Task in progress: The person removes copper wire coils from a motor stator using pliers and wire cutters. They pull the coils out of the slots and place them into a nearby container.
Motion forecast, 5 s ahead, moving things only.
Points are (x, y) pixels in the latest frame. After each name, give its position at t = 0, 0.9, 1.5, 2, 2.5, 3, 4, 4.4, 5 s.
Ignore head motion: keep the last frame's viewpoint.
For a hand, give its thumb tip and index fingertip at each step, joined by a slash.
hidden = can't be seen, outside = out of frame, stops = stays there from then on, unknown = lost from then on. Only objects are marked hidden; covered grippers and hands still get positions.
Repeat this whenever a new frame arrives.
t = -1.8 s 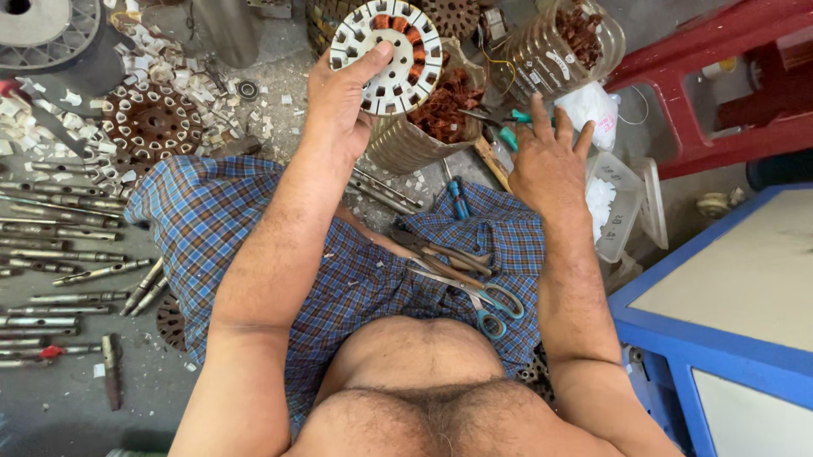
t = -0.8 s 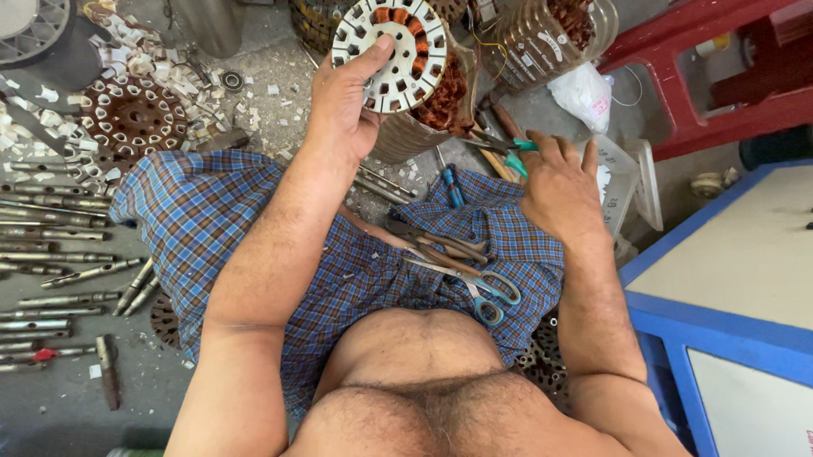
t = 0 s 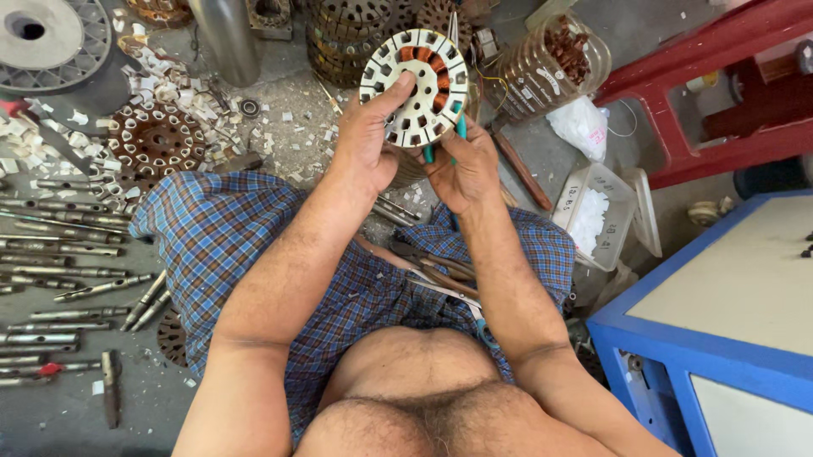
white slotted motor stator: (413, 88) (398, 76) (394, 78) (407, 86) (431, 104) (433, 97) (455, 94) (434, 79) (431, 88)
teal-handled needle-nose pliers: (457, 108) (492, 91) (478, 152) (469, 154) (456, 174) (399, 278) (460, 157) (491, 163) (498, 168)
copper wire coil: (440, 102) (428, 93) (418, 105) (429, 119) (445, 140) (362, 258) hidden hidden hidden
copper wire coil: (443, 81) (431, 72) (427, 89) (439, 104) (460, 130) (455, 124) (468, 123) (451, 106) (448, 121)
copper wire coil: (437, 63) (424, 53) (427, 71) (442, 86) (467, 114) (463, 110) (481, 111) (463, 92) (460, 108)
copper wire coil: (424, 55) (409, 44) (419, 56) (435, 68) (466, 96) (463, 93) (487, 94) (465, 74) (465, 90)
copper wire coil: (406, 55) (391, 43) (404, 45) (421, 56) (456, 80) (454, 78) (482, 78) (459, 59) (461, 73)
left hand: (407, 79)/(411, 67) (388, 78)/(386, 61) (393, 76)/(376, 57) (409, 87)/(388, 64) (440, 109)/(425, 77) (426, 105)/(421, 75) (447, 95)/(435, 69) (429, 81)/(421, 65) (425, 90)/(407, 66)
right hand: (441, 122)/(434, 106) (473, 118)/(476, 118) (481, 178)/(470, 175) (472, 180)/(470, 179) (470, 179)/(458, 216) (421, 298)/(398, 298) (474, 163)/(473, 148) (510, 196)/(504, 170) (500, 195)/(495, 189)

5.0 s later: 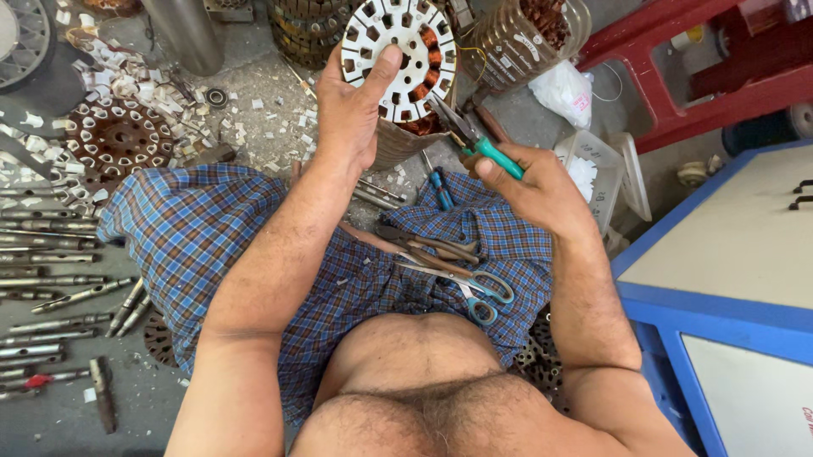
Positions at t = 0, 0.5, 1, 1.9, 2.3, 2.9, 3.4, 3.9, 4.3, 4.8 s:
white slotted motor stator: (399, 58) (402, 61) (417, 78) (373, 52) (374, 55) (389, 57) (402, 62) (384, 51) (332, 30) (354, 52)
teal-handled needle-nose pliers: (474, 140) (473, 140) (455, 151) (489, 95) (463, 124) (487, 123) (451, 86) (481, 79) (472, 60) (453, 135)
copper wire coil: (419, 93) (425, 96) (432, 117) hidden hidden hidden hidden hidden hidden hidden
copper wire coil: (431, 79) (436, 81) (447, 104) (404, 69) (404, 69) (417, 70) (428, 75) (412, 62) (364, 54) (378, 82)
copper wire coil: (434, 58) (439, 62) (454, 88) (408, 49) (406, 50) (420, 51) (432, 56) (415, 43) (371, 34) (389, 68)
copper wire coil: (429, 39) (433, 42) (454, 68) (402, 30) (400, 33) (414, 34) (426, 37) (407, 24) (367, 13) (393, 48)
left hand: (392, 60)/(372, 36) (397, 60)/(378, 36) (417, 80)/(401, 56) (362, 44)/(351, 29) (357, 48)/(353, 45) (372, 54)/(376, 49) (384, 56)/(390, 51) (368, 47)/(371, 42) (324, 33)/(320, 9) (353, 43)/(337, 25)
right hand: (477, 168)/(472, 162) (480, 163)/(471, 164) (460, 161)/(450, 192) (474, 128)/(473, 122) (489, 149)/(486, 123) (490, 150)/(487, 128) (432, 98)/(423, 84) (460, 94)/(455, 98) (454, 83)/(455, 74) (458, 156)/(448, 153)

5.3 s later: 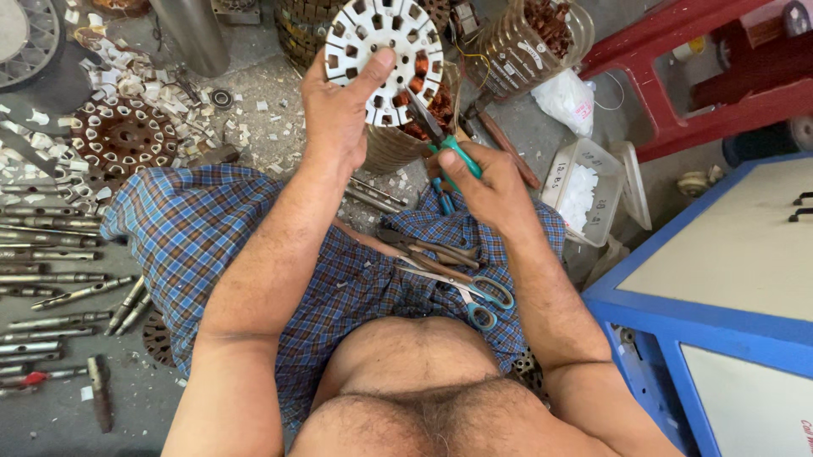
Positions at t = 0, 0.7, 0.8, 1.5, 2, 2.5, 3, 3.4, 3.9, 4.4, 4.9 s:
white slotted motor stator: (384, 60) (412, 94) (417, 97) (355, 60) (372, 65) (388, 62) (356, 44) (335, 35) (367, 58) (395, 67) (413, 89)
teal-handled needle-nose pliers: (443, 140) (425, 182) (433, 209) (462, 115) (479, 109) (437, 97) (487, 82) (477, 62) (456, 142) (445, 143) (431, 179)
copper wire coil: (401, 98) (413, 139) (424, 156) hidden hidden hidden hidden hidden hidden hidden hidden
copper wire coil: (415, 84) (431, 132) (441, 137) (384, 80) (398, 75) (414, 77) (389, 53) (365, 58) (390, 87) (413, 102) (421, 133)
copper wire coil: (422, 65) (442, 119) (447, 122) (389, 63) (401, 57) (419, 57) (391, 31) (372, 39) (402, 72) (426, 90) (436, 124)
left hand: (385, 60)/(368, 41) (408, 101)/(407, 70) (408, 104)/(411, 71) (344, 52)/(329, 38) (354, 55)/(357, 54) (369, 59)/(376, 54) (340, 41)/(339, 28) (325, 35)/(318, 16) (367, 53)/(345, 30) (400, 74)/(373, 41) (408, 94)/(400, 54)
right hand: (447, 156)/(436, 166) (447, 174)/(433, 226) (450, 188)/(435, 237) (476, 144)/(473, 123) (469, 141)/(466, 120) (416, 100)/(411, 85) (465, 97)/(462, 102) (461, 81)/(462, 85) (457, 162)/(448, 160) (442, 156)/(443, 173) (460, 170)/(447, 211)

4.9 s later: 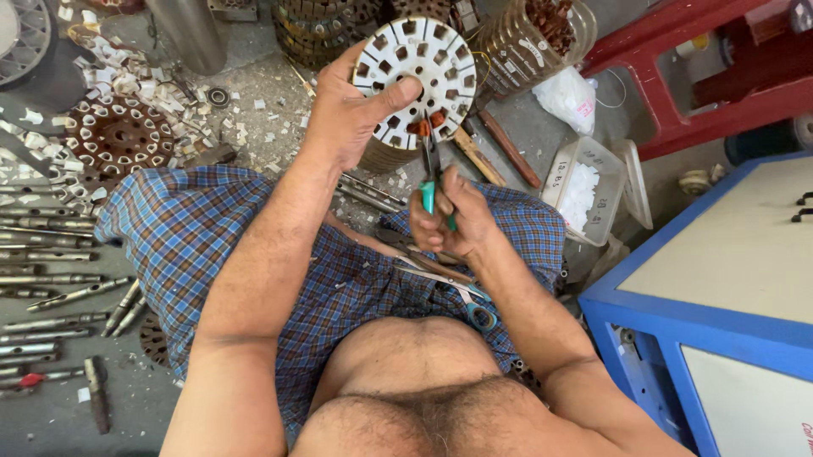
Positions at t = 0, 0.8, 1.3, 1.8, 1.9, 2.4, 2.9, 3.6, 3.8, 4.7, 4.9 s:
white slotted motor stator: (414, 84) (351, 45) (389, 59) (409, 59) (407, 57) (399, 53) (393, 52) (424, 78) (426, 96) (377, 58) (418, 77)
teal-handled needle-nose pliers: (431, 175) (469, 93) (465, 111) (497, 125) (508, 117) (469, 91) (475, 132) (464, 154) (445, 182) (465, 112) (459, 122)
copper wire coil: (422, 128) (438, 63) hidden hidden hidden hidden hidden hidden hidden hidden hidden
copper wire coil: (437, 119) (382, 62) (418, 71) (435, 75) (433, 70) (429, 76) (423, 74) (437, 117) (435, 138) hidden hidden
left hand: (409, 89)/(401, 48) (343, 41)/(332, 23) (382, 52)/(376, 37) (400, 54)/(392, 44) (395, 51)/(393, 42) (384, 48)/(363, 29) (377, 47)/(335, 20) (420, 72)/(402, 27) (418, 89)/(415, 49) (360, 44)/(356, 33) (397, 57)/(400, 47)
right hand: (460, 166)/(447, 207) (474, 131)/(474, 110) (482, 136)/(476, 119) (504, 156)/(501, 127) (492, 147)/(490, 124) (453, 107)/(439, 100) (467, 156)/(467, 152) (458, 161)/(455, 190) (471, 178)/(461, 220) (480, 140)/(479, 119) (474, 145)/(471, 126)

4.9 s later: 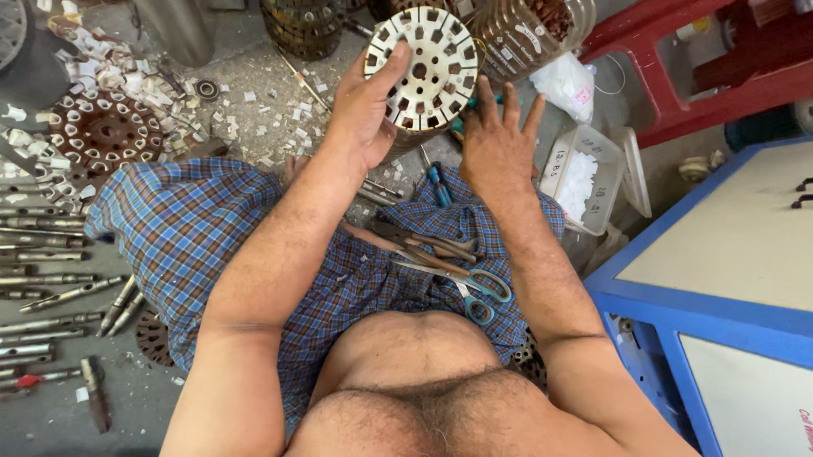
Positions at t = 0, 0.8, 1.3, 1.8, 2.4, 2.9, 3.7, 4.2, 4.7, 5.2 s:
white slotted motor stator: (420, 69) (401, 57) (401, 59) (397, 58) (321, 31) (246, 64) (286, 100) (343, 139) stops
teal-handled needle-nose pliers: (464, 114) (455, 77) (455, 80) (454, 72) (465, 65) (451, 137) (429, 162) stops
left hand: (398, 48)/(402, 38) (396, 50)/(392, 30) (398, 50)/(395, 29) (390, 47)/(392, 30) (309, 3)/outside (255, 58)/(233, 59) (285, 107)/(271, 93) (345, 141)/(334, 123) (335, 140)/(334, 133) (333, 140)/(332, 133)
right hand: (479, 137)/(476, 117) (438, 90)/(426, 78) (438, 90)/(428, 77) (438, 88)/(427, 74) (450, 84)/(463, 79) (443, 158)/(462, 152) (363, 140)/(387, 110) (350, 152)/(352, 124) (347, 155)/(351, 142) (345, 158)/(347, 141)

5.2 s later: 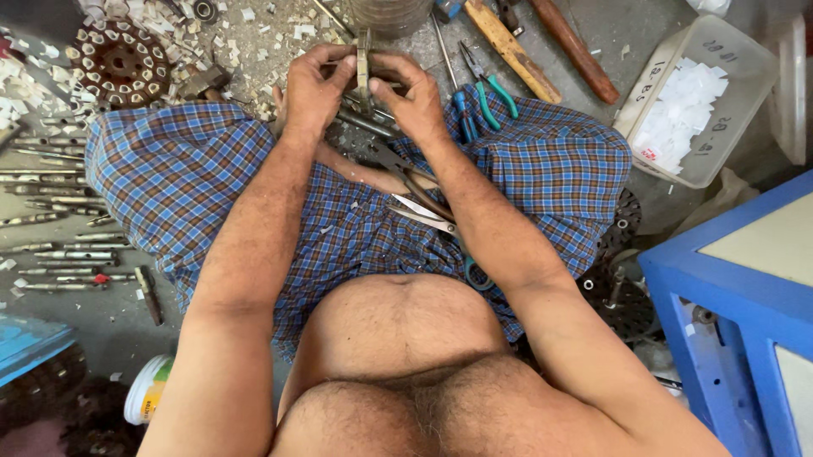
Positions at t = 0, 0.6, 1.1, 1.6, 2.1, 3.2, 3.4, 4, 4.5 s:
white slotted motor stator: (363, 66) (360, 64) (362, 66) (363, 66) (345, 73) (353, 70) (353, 63) (364, 79) (354, 70)
left hand: (355, 61)/(355, 50) (347, 61)/(349, 53) (346, 75)/(347, 52) (348, 75)/(351, 63) (332, 49)/(330, 44) (339, 73)/(340, 61) (347, 78)/(346, 58) (351, 79)/(355, 78) (349, 95)/(347, 65)
right hand: (371, 85)/(372, 61) (364, 98)/(369, 61) (365, 90)/(369, 70) (368, 91)/(367, 78) (346, 114)/(349, 66) (358, 88)/(356, 68) (370, 87)/(367, 72) (377, 88)/(369, 67) (370, 98)/(360, 61)

